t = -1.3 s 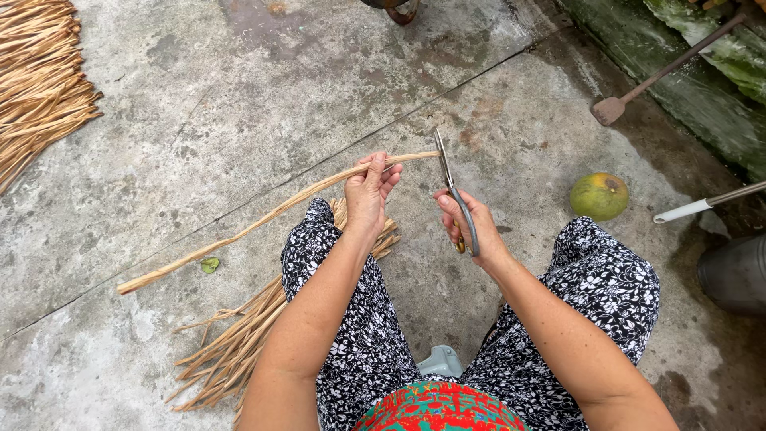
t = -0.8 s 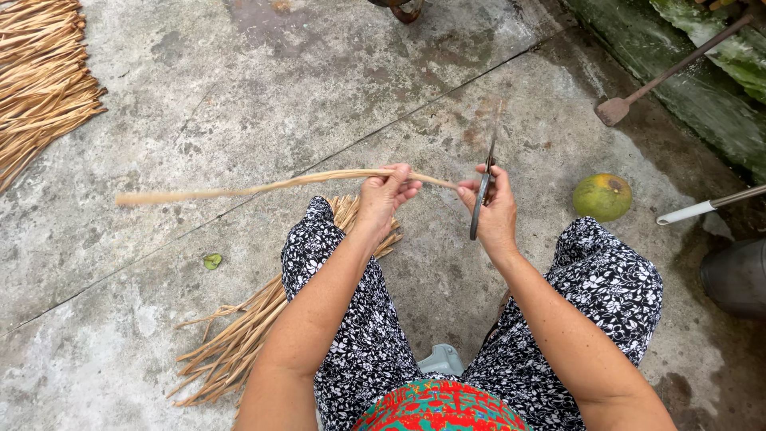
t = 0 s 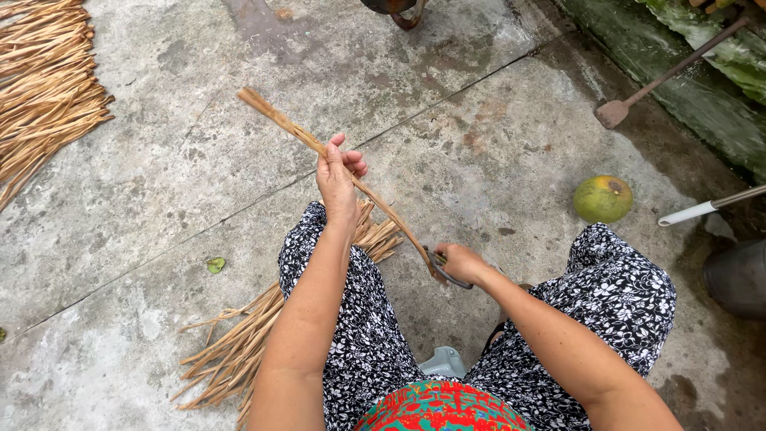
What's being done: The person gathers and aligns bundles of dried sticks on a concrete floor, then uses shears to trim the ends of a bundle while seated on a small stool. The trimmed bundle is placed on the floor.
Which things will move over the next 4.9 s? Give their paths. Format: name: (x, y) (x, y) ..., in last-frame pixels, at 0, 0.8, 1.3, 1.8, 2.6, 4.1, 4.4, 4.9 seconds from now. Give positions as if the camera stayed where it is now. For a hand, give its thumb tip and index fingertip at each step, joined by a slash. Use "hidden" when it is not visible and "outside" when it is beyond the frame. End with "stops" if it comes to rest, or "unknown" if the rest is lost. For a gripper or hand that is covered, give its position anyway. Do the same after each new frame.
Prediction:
metal shears: (440, 267) (505, 183) (510, 187) (520, 186) (503, 181) (553, 221) (540, 215) (532, 193)
dried tan stalk: (347, 174) (410, 197) (412, 207) (407, 207) (401, 200) (506, 198) stops
left hand: (332, 143)/(348, 136) (419, 199)/(429, 202) (424, 210)/(431, 213) (421, 208)/(425, 209) (418, 209)/(423, 197) (309, 270)/(302, 261) (305, 271)/(303, 264) (284, 242)/(288, 239)
right hand: (432, 270)/(431, 259) (485, 209)/(496, 176) (495, 211)/(499, 188) (503, 201)/(510, 184) (496, 203)/(504, 187) (531, 226)/(553, 220) (519, 223)/(537, 213) (509, 205)/(525, 191)

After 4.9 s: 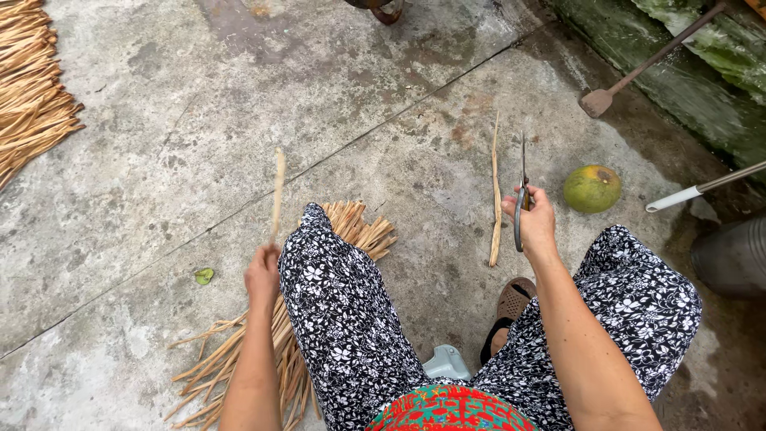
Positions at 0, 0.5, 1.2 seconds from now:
metal shears: (523, 189) (515, 157) (622, 176)
dried tan stalk: (273, 239) (432, 186) (525, 169)
left hand: (273, 252)/(277, 248) (405, 204)/(419, 191) (356, 187)/(358, 184)
right hand: (501, 202)/(516, 187) (493, 182)/(496, 157) (588, 167)/(595, 165)

